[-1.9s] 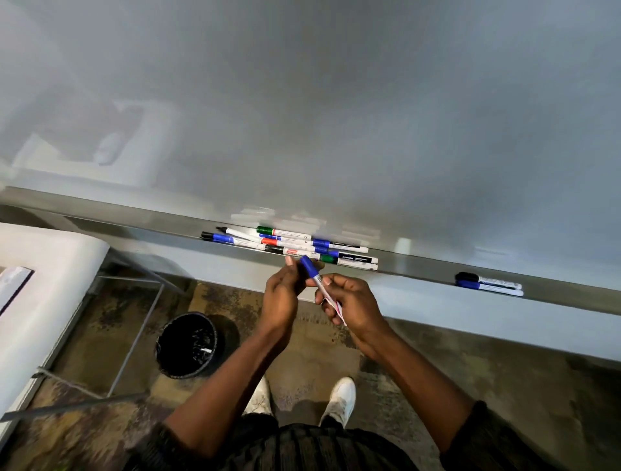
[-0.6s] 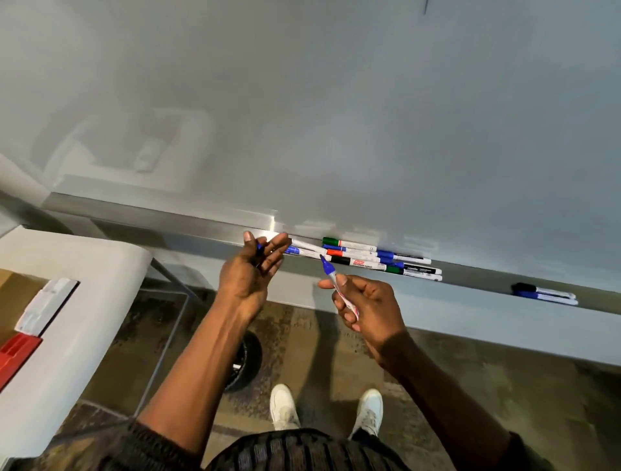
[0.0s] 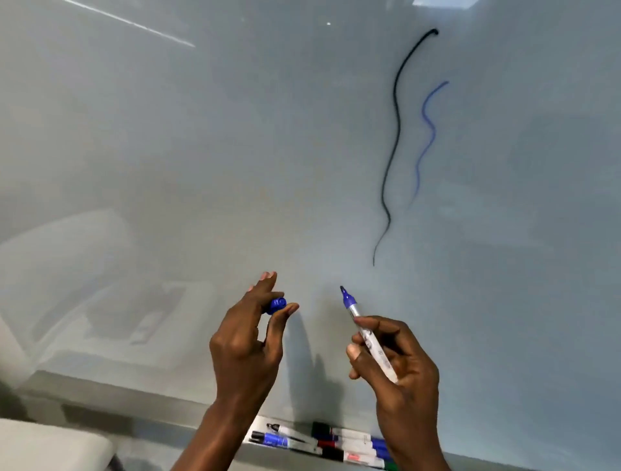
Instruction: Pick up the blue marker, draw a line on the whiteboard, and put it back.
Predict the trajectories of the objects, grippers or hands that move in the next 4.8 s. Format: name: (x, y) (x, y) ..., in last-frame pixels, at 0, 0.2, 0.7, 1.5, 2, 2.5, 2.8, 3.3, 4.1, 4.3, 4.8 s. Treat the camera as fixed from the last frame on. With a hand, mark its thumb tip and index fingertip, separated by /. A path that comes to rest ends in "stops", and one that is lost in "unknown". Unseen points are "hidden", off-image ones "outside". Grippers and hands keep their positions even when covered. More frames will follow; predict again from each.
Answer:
blue marker with silver and white barrel: (369, 336) (419, 249) (552, 90) (446, 285) (471, 378) (454, 412) (477, 429) (528, 452) outside outside outside
left hand: (288, 310)/(276, 289) (325, 270)/(312, 253) (371, 261)/(356, 246) (371, 259)/(359, 248) (341, 306)/(370, 314) (391, 347)/(418, 361) (431, 369)/(454, 397) (521, 412)/(529, 433) outside/(495, 470) outside outside
right hand: (350, 351)/(360, 329) (393, 260)/(412, 234) (540, 69)/(550, 65) (438, 281)/(439, 269) (460, 370)/(450, 354) (453, 411)/(448, 390) (475, 431)/(475, 405) (543, 464)/(526, 452) outside outside outside

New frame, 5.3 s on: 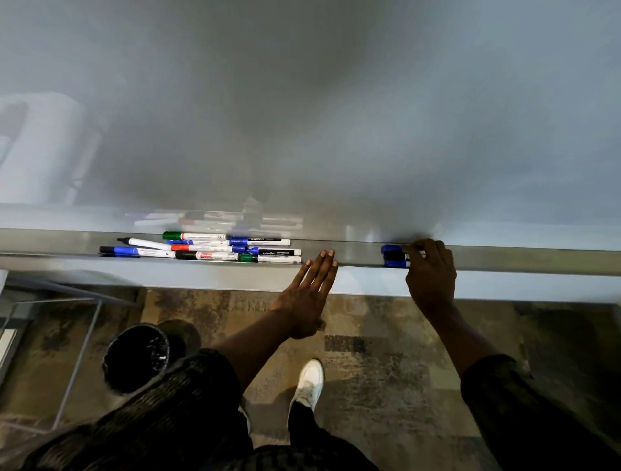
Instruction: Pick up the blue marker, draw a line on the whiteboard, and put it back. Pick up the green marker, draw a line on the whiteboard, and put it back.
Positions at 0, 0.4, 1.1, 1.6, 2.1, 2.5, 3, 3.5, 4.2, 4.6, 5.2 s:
green-capped marker: (270, 258) (270, 258) (270, 258) (279, 261) (244, 279) (197, 297) (107, 291) (34, 298) outside hidden hidden
left hand: (326, 317)/(330, 261) (281, 300)/(263, 255) (245, 312)/(214, 256) (245, 312)/(216, 255) (217, 278)/(209, 256) (157, 273)/(185, 274) (74, 265)/(92, 273) outside outside outside outside
right hand: (421, 267)/(409, 249) (337, 269)/(332, 261) (292, 268)/(292, 255) (297, 267)/(296, 258) (264, 291)/(257, 287) (203, 289)/(186, 303) (94, 295)/(113, 302) (35, 296)/(35, 318) outside unknown

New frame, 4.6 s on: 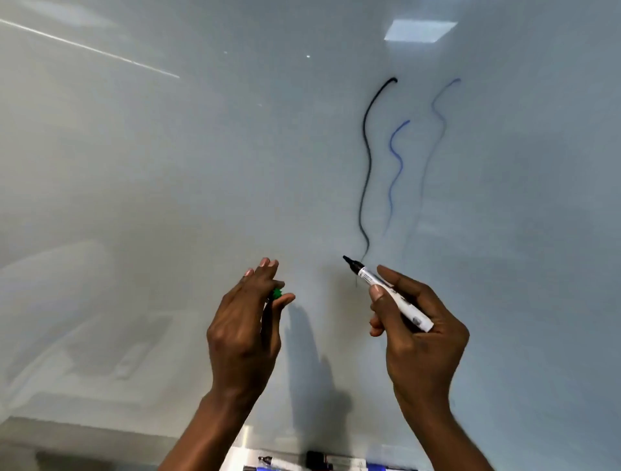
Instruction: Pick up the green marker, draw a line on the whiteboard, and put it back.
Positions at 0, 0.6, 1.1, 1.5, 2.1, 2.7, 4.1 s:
green-capped marker: (390, 295) (391, 104) (354, 296) (387, 343) (395, 382) (473, 448) outside
left hand: (283, 289)/(275, 272) (303, 269)/(293, 251) (304, 270)/(299, 254) (279, 285)/(297, 285) (341, 333)/(360, 342) (461, 409)/(471, 428) outside
right hand: (378, 282)/(384, 267) (385, 98)/(395, 79) (352, 293)/(354, 273) (376, 341)/(375, 329) (389, 382)/(387, 363) (481, 452)/(461, 462) outside

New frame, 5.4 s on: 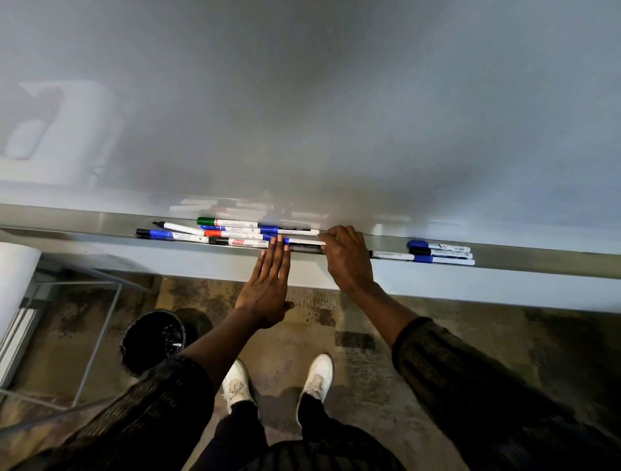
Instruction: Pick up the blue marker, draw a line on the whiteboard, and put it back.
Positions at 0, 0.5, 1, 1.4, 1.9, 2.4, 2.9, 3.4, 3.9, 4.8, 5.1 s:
blue marker with white barrel and black label: (304, 242) (308, 242) (324, 253) (298, 268) (261, 275) (232, 269) (303, 290) (326, 290) (319, 279) outside hidden
left hand: (298, 302)/(283, 247) (296, 305)/(283, 247) (309, 281)/(284, 240) (281, 251)/(299, 257) (245, 263)/(255, 259) (208, 246)/(221, 255) (261, 240)/(267, 227) (264, 246)/(269, 235) (273, 234)/(275, 227) outside outside
right hand: (332, 249)/(326, 239) (338, 255)/(328, 244) (344, 265)/(341, 254) (312, 285)/(305, 274) (274, 284)/(264, 287) (231, 270)/(230, 263) (305, 293)/(306, 289) (327, 293)/(328, 288) (324, 280)/(319, 272) unknown

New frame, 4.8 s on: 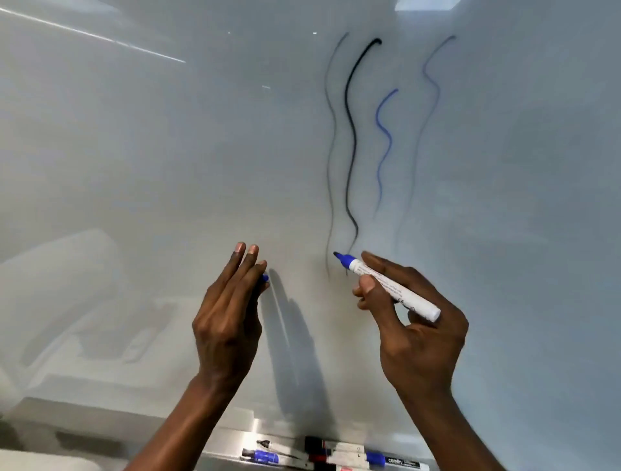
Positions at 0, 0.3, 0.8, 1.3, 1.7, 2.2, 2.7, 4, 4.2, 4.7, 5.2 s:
blue marker with white barrel and black label: (388, 286) (350, 134) (317, 131) (331, 328) (376, 365) (410, 415) outside outside stops
left hand: (257, 281)/(257, 263) (259, 265)/(262, 242) (256, 263)/(260, 242) (256, 279)/(256, 252) (301, 363)/(301, 351) (369, 421)/(375, 406) outside/(451, 470) outside outside outside outside
right hand: (364, 276)/(367, 255) (334, 128)/(341, 106) (313, 127)/(316, 105) (322, 321)/(318, 308) (375, 363)/(369, 361) (416, 413)/(410, 411) outside outside outside outside outside

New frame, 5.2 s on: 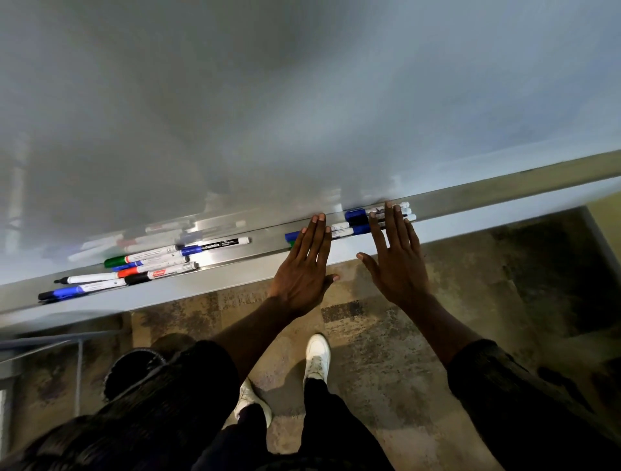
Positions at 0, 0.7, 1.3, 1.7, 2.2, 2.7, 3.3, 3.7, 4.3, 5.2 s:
blue marker with white barrel and black label: (215, 245) (215, 245) (214, 250) (201, 259) (144, 336) (32, 365) outside outside hidden hidden
left hand: (340, 270)/(323, 227) (198, 300)/(154, 265) (196, 310)/(151, 268) (187, 304)/(144, 263) (90, 311)/(126, 307) outside/(4, 342) outside outside unknown
right hand: (359, 251)/(377, 214) (250, 270)/(236, 250) (241, 253)/(234, 243) (222, 268)/(221, 261) (144, 326)/(132, 338) (13, 378)/(45, 359) outside outside unknown

